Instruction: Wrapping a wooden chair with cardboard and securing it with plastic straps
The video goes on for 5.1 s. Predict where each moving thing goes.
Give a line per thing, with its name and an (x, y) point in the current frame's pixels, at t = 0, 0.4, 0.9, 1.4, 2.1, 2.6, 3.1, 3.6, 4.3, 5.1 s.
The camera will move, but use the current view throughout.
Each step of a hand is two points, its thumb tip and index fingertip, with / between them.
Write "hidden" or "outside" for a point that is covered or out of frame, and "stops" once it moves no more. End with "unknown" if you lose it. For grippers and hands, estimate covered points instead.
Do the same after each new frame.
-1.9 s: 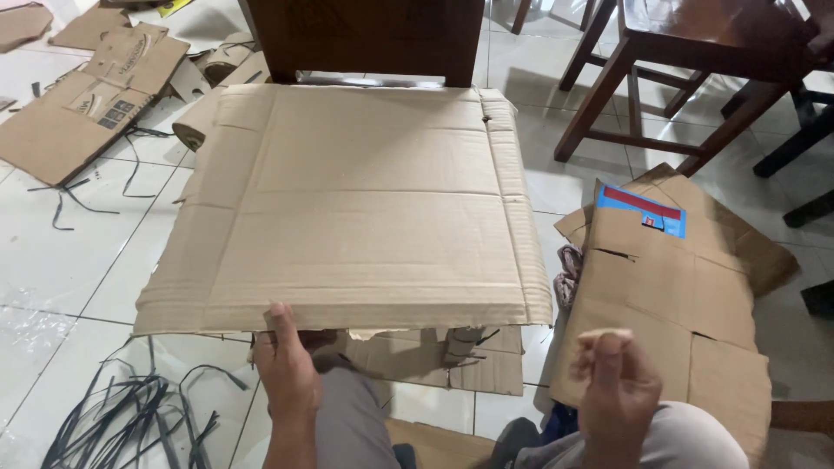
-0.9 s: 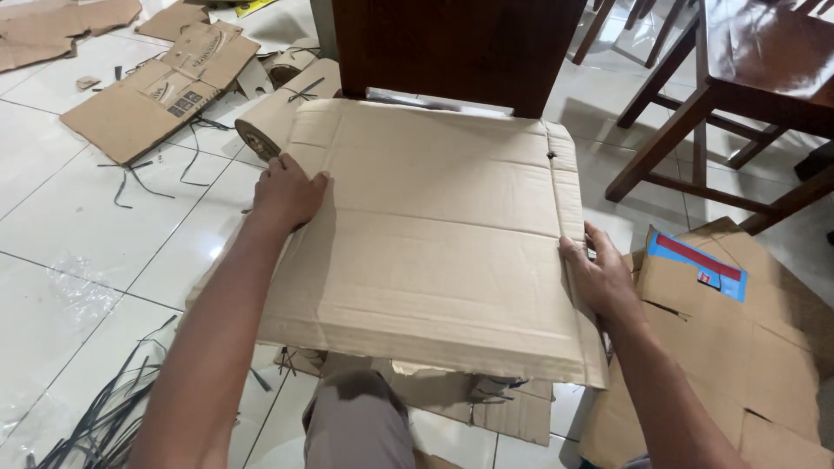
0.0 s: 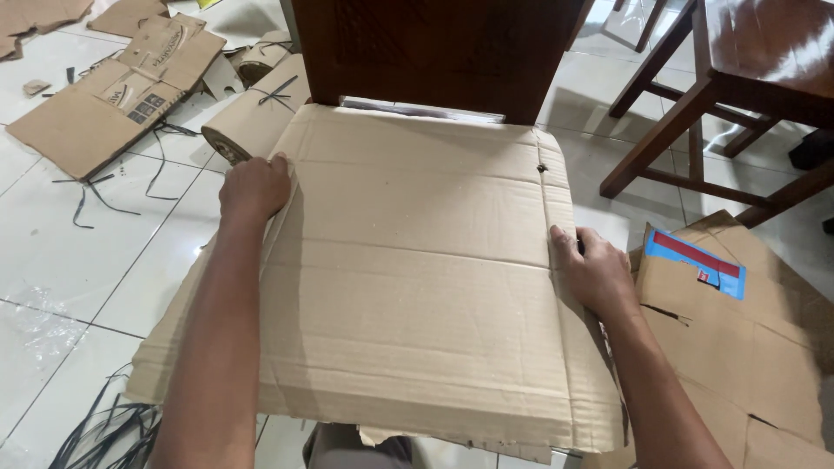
left hand: (283, 158)/(266, 181) (272, 154)/(261, 178) (279, 173)/(270, 195) (488, 425)/(500, 317) (485, 352)/(507, 326) (480, 354)/(501, 329) (480, 368)/(505, 336) (301, 243)/(242, 221) (303, 258)/(285, 229) (405, 347)/(419, 328)
right hand: (549, 233)/(563, 238) (552, 226)/(550, 240) (561, 201)/(561, 211) (568, 204)/(565, 222) (574, 216)/(582, 228) (573, 250)/(595, 263) (595, 237)/(596, 250) (583, 238)/(589, 257) (573, 237)/(585, 255) (560, 242)/(586, 254)

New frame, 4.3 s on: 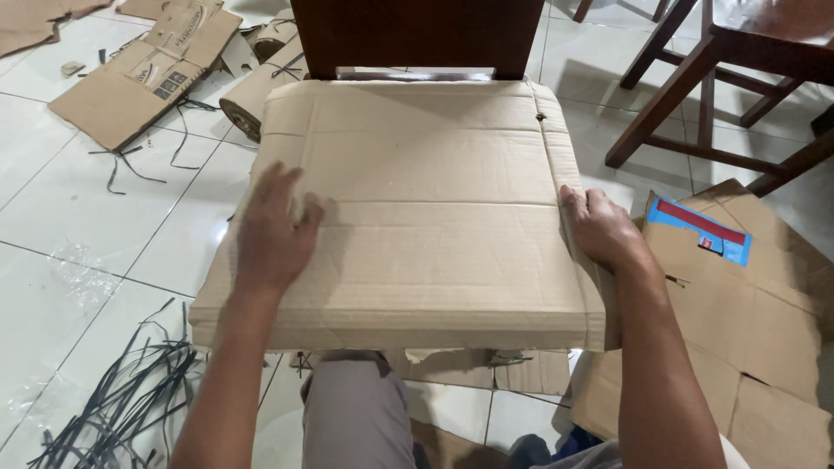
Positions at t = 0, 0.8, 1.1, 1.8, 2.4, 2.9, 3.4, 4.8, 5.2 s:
large beige cardboard sheet: (414, 206) (406, 200) (396, 178) (403, 174) (409, 168) (417, 173) (407, 168) (406, 153) (406, 153)
left hand: (312, 198)/(295, 174) (404, 285)/(417, 267) (366, 264)/(382, 245) (366, 263)/(387, 239) (362, 256)/(382, 240) (355, 257)/(375, 241) (444, 327)/(450, 249) outside outside
right hand: (565, 189)/(578, 211) (552, 192)/(579, 209) (521, 196)/(555, 210) (530, 194)/(557, 217) (537, 197)/(557, 233) (539, 206)/(552, 232) (535, 269)/(558, 232) outside (297, 436)/(303, 422)

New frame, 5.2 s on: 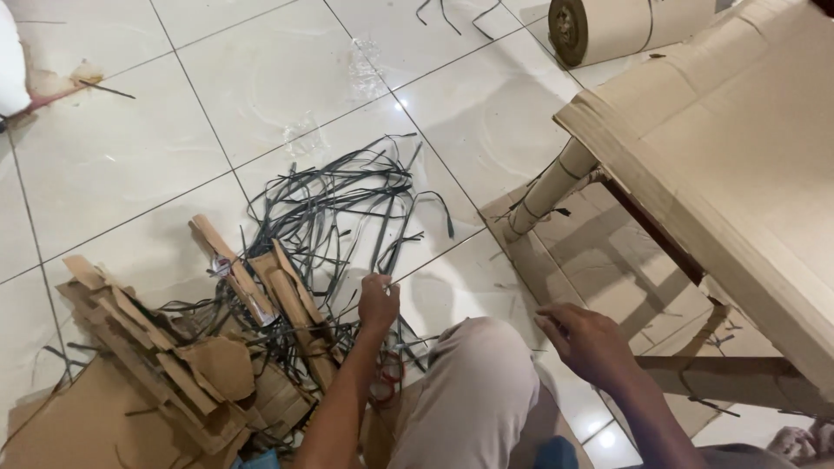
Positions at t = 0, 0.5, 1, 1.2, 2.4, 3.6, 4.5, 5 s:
long black plastic strap: (382, 241) (385, 251) (485, 251) (507, 257) (595, 292) (645, 336) (657, 341) (635, 335)
left hand: (396, 286)/(389, 282) (394, 279)/(394, 279) (504, 259)/(499, 249) (530, 269)/(523, 261) (526, 304)/(531, 316) (656, 336)/(607, 333) (649, 321)/(629, 320) (635, 261)/(641, 272)
right hand: (543, 325)/(543, 318) (541, 331)/(540, 319) (523, 301)/(521, 281) (518, 304)/(514, 296) (657, 308)/(647, 294) (640, 319)/(641, 310) (653, 324)/(643, 309) (671, 337)/(677, 328)

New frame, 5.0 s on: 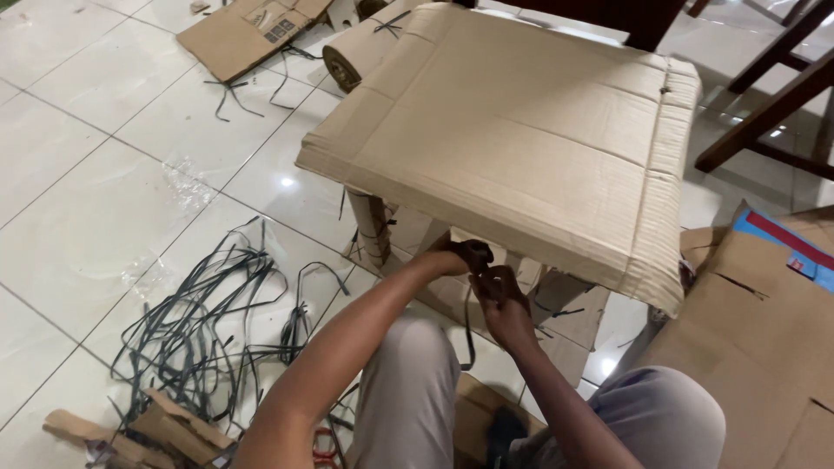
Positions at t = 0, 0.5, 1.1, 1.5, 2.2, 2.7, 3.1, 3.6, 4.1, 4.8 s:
long black plastic strap: (470, 297) (466, 296) (559, 307) (663, 319) (456, 241) (463, 246) (467, 242) (454, 230) (448, 245) (441, 234)
left hand: (461, 234)/(475, 239) (469, 244)/(499, 254) (471, 247)/(497, 251) (509, 282)/(508, 272) (427, 250)/(428, 259) (425, 260)/(421, 246) (445, 245)/(433, 261) (415, 242)/(418, 228) (345, 251)/(346, 249) (397, 254)/(400, 246)
right hand: (476, 287)/(480, 277) (605, 294)/(601, 294) (599, 285)/(594, 289) (676, 317)/(657, 307) (649, 196)/(645, 201) (829, 117)/(801, 115) (508, 192)/(507, 186) (475, 229)/(476, 224) (488, 242)/(471, 202) (606, 33)/(607, 34)

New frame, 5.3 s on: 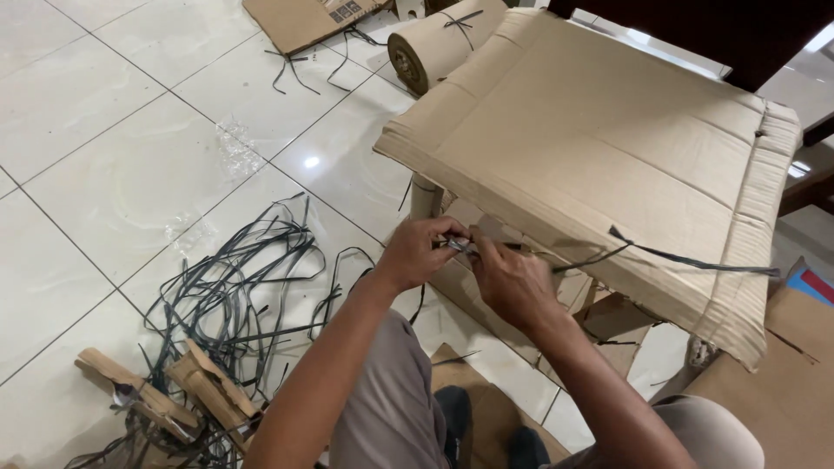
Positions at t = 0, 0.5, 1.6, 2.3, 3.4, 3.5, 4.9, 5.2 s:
long black plastic strap: (573, 264) (583, 280) (562, 284) (771, 224) (566, 169) stops
left hand: (463, 237)/(468, 233) (404, 159)/(405, 163) (392, 144)/(391, 137) (461, 75)/(461, 67) (740, 245)/(726, 245) (743, 246)/(730, 246) (739, 266)/(739, 267) (745, 268)/(745, 266)
right hand: (476, 255)/(483, 254) (502, 222)/(502, 226) (461, 216)/(474, 225) (782, 234)/(786, 245) (759, 308)/(763, 304) (771, 307)/(767, 309) (764, 293)/(762, 297) (773, 283)/(777, 284)

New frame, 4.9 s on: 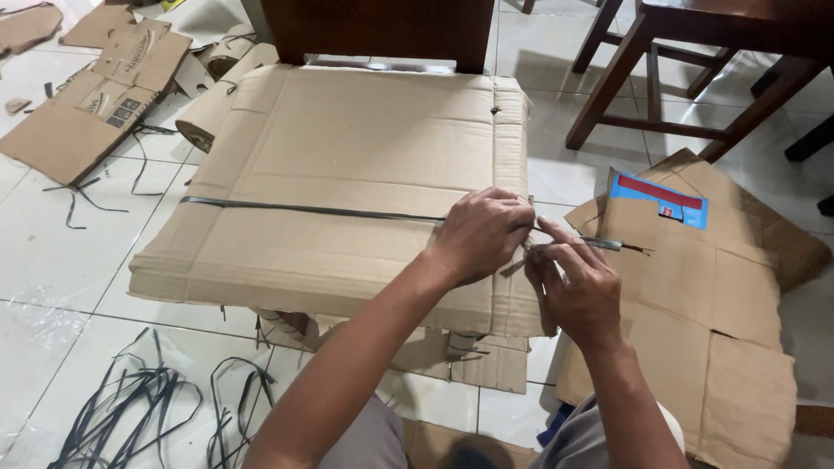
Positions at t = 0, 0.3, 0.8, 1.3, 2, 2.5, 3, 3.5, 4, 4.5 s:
left hand: (523, 227)/(525, 227) (526, 228)/(526, 226) (525, 222)/(529, 215) (525, 234)/(537, 215) (532, 227)/(521, 221) (547, 228)/(554, 224) (544, 207)/(549, 216) (542, 199)/(542, 215) (540, 204)/(540, 222) (536, 201)/(534, 221)
right hand: (539, 249)/(538, 254) (543, 237)/(546, 237) (535, 236)/(538, 233) (552, 226)/(540, 239) (553, 230)/(549, 230) (537, 236)/(533, 230) (561, 245)/(559, 258) (590, 203)/(583, 224) (559, 211)/(566, 239) (554, 214)/(560, 242)

